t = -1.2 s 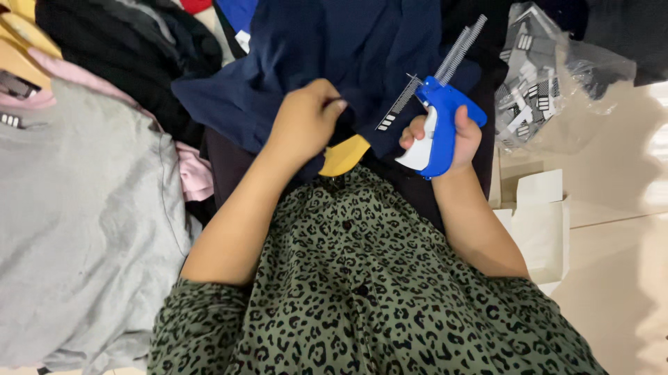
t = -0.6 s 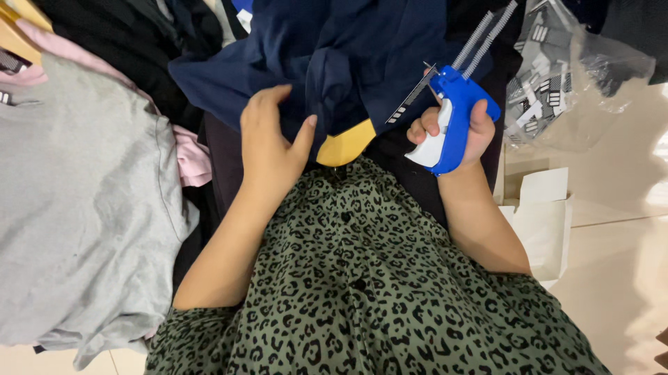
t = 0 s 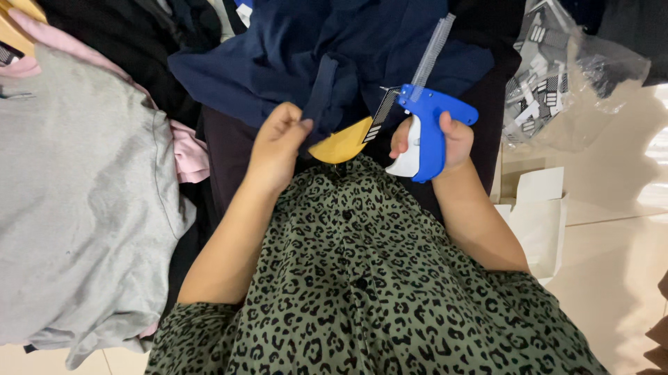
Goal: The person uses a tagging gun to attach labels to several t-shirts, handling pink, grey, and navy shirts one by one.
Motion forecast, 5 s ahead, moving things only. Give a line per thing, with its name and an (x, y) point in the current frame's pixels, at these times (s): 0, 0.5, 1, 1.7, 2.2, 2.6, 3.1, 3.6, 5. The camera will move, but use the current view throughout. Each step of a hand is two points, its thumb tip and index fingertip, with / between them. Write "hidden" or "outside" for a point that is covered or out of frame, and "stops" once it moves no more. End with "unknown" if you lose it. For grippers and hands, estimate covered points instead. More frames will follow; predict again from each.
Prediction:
blue tagging gun: (429, 120) (428, 123) (425, 122) (413, 160) (411, 165) (408, 164) (407, 161) (408, 157) (391, 161)
navy t-shirt: (326, 52) (323, 59) (322, 62) (312, 85) (312, 93) (315, 93) (317, 93) stops
wooden hanger: (340, 144) (348, 144) (345, 147) hidden hidden hidden hidden (367, 136) hidden
black and white label tag: (380, 116) (379, 120) (376, 120) (364, 168) (362, 176) (362, 176) (363, 175) (364, 167) (359, 170)
left hand: (312, 126)/(307, 132) (320, 155)/(307, 153) (326, 106)/(318, 89) (346, 148)/(349, 140) (352, 158)/(355, 151) (353, 156)/(356, 151) (349, 155)/(353, 144) (354, 162)/(350, 148) (351, 145)/(354, 141)
right hand: (447, 121)/(398, 138) (444, 126)/(396, 141) (440, 124)/(400, 140) (434, 169)/(374, 161) (422, 173)/(379, 178) (410, 173)/(377, 175) (411, 168)/(377, 171) (414, 164)/(377, 165) (379, 171)/(360, 163)

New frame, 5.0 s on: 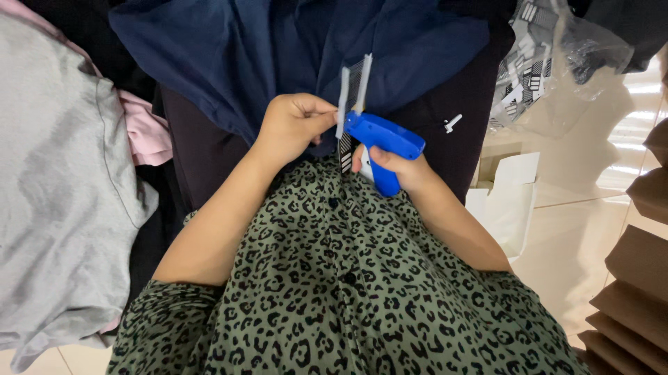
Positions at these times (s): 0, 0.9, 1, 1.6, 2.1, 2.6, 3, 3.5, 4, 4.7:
blue tagging gun: (381, 144) (387, 131) (387, 131) (397, 116) (409, 111) (409, 119) (404, 126) (402, 126) (399, 125) (395, 126)
navy t-shirt: (301, 55) (305, 44) stops
black and white label tag: (345, 152) (340, 131) (341, 132) (353, 105) (363, 95) (360, 115) (354, 123) (352, 124) (349, 120) (346, 121)
left hand: (337, 123)/(340, 119) (315, 95)/(328, 93) (320, 99)/(329, 94) (316, 109)/(313, 107) (325, 108)/(328, 97) (341, 88)/(343, 79) (341, 95)/(344, 87) (346, 106)/(346, 94) stops
right hand: (368, 154)/(347, 144) (382, 141)/(347, 136) (388, 138)/(349, 144) (406, 112)/(367, 140) (426, 105)/(378, 119) (422, 120)/(373, 128) (413, 131)/(369, 139) (411, 131)/(370, 145) (409, 127)/(366, 141) (398, 135)/(358, 134)

